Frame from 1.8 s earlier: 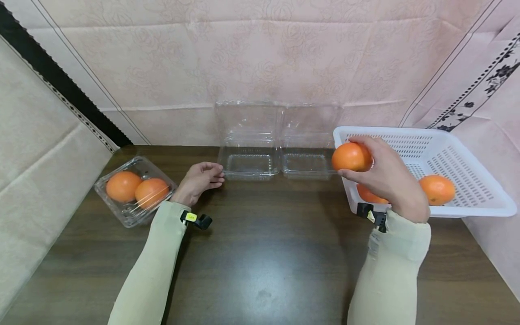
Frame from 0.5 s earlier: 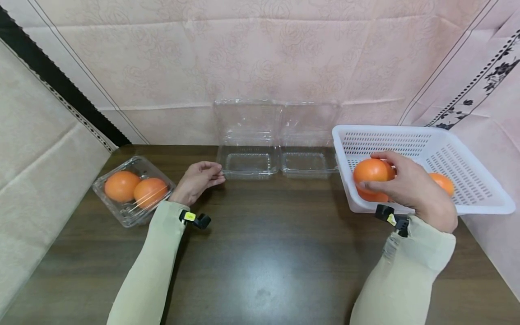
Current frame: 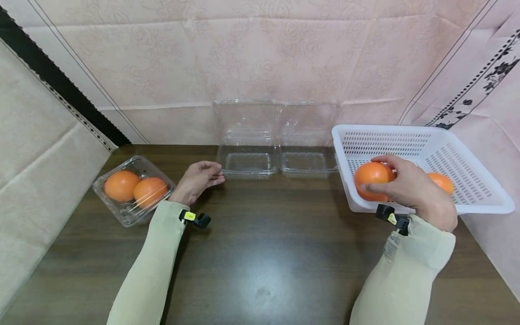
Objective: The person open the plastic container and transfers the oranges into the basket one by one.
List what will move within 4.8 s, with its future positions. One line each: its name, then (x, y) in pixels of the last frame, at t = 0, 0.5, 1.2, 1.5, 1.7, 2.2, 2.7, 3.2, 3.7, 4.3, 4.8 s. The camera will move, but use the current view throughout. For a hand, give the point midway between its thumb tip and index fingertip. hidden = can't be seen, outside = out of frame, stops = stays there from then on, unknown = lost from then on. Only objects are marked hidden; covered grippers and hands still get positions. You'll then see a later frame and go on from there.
orange: (373, 178) (373, 181) (371, 182) (370, 179) (364, 168) stops
left hand: (218, 166) (218, 166) (218, 167) (218, 166) (218, 166) (218, 166) (217, 165) (207, 161) (204, 158) (179, 145) (152, 148)
right hand: (363, 176) (361, 179) (357, 181) (358, 183) (362, 181) (360, 178) (353, 169) (336, 160) (302, 155) (261, 155) (226, 159)

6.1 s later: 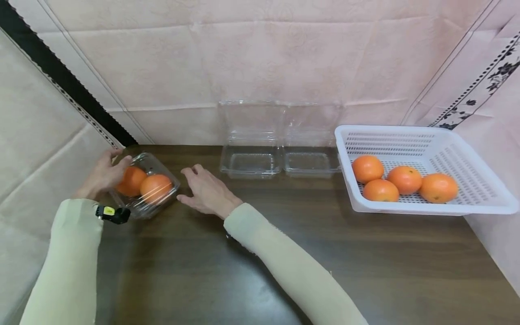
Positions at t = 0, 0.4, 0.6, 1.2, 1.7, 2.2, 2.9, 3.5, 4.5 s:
clear plastic clamshell container: (143, 186) (145, 185) (147, 187) (155, 194) (163, 198) (173, 204) (193, 211) (211, 216) (248, 222)
orange: (156, 189) (157, 188) (161, 189) (168, 195) (178, 200) (189, 205) (208, 212) (227, 215) (265, 218)
orange: (131, 181) (131, 181) (134, 183) (141, 189) (149, 193) (160, 198) (177, 205) (195, 211) (231, 219)
left hand: (122, 151) (120, 160) (121, 162) (132, 167) (143, 174) (154, 180) (171, 191) (186, 203) (224, 220)
right hand: (179, 184) (177, 189) (177, 191) (184, 196) (196, 199) (209, 204) (229, 208) (248, 209) (277, 214)

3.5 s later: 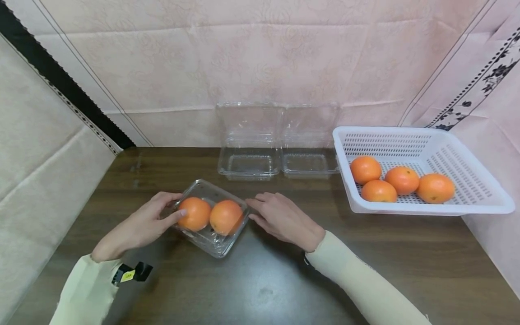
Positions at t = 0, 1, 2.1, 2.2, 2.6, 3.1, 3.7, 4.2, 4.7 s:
clear plastic clamshell container: (210, 218) (247, 224) (266, 220) (266, 220) (267, 220) (269, 219) (271, 210) (279, 205) (281, 203)
orange: (226, 218) (264, 220) (281, 215) (281, 216) (282, 215) (292, 212) stops
orange: (193, 214) (231, 222) (249, 219) (250, 221) (251, 220) (265, 223) stops
left hand: (184, 205) (223, 222) (234, 223) (233, 221) (232, 226) (234, 216) (233, 223) (242, 224) (244, 222)
right hand: (246, 211) (275, 215) (293, 210) (294, 210) (294, 210) (297, 204) (305, 179) (311, 172) (303, 178)

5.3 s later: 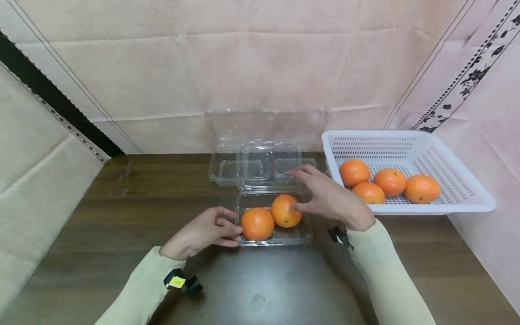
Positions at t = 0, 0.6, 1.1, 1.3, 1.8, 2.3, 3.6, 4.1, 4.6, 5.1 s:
orange: (286, 210) (286, 210) (287, 210) (287, 211) (286, 212) (287, 211) (298, 201) (305, 198) (311, 194) (322, 191)
right hand: (287, 192) (281, 212) (282, 216) (281, 216) (278, 218) (280, 216) (288, 205) (293, 200) (299, 197) (310, 193)

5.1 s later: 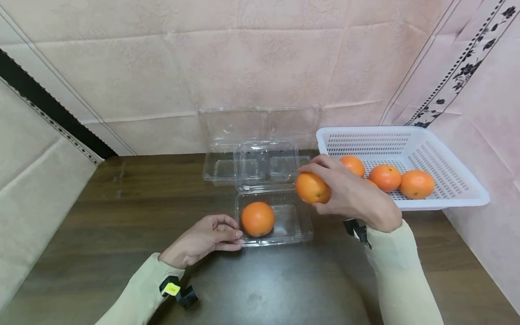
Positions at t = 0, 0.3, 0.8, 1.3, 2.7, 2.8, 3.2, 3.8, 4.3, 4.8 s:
orange: (313, 187) (317, 185) (327, 184) (334, 181) (358, 174) (359, 174) (355, 178) (352, 181) (352, 189) (352, 189)
right hand: (305, 191) (310, 190) (319, 185) (326, 181) (350, 173) (350, 174) (346, 176) (343, 180) (342, 178) (339, 175)

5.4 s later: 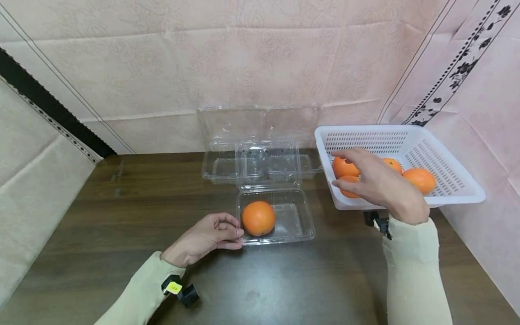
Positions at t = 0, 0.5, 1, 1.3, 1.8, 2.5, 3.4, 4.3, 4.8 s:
right hand: (331, 171) (318, 177) (307, 182) (301, 186) (293, 189) (279, 198) (264, 206) (252, 218) (249, 220)

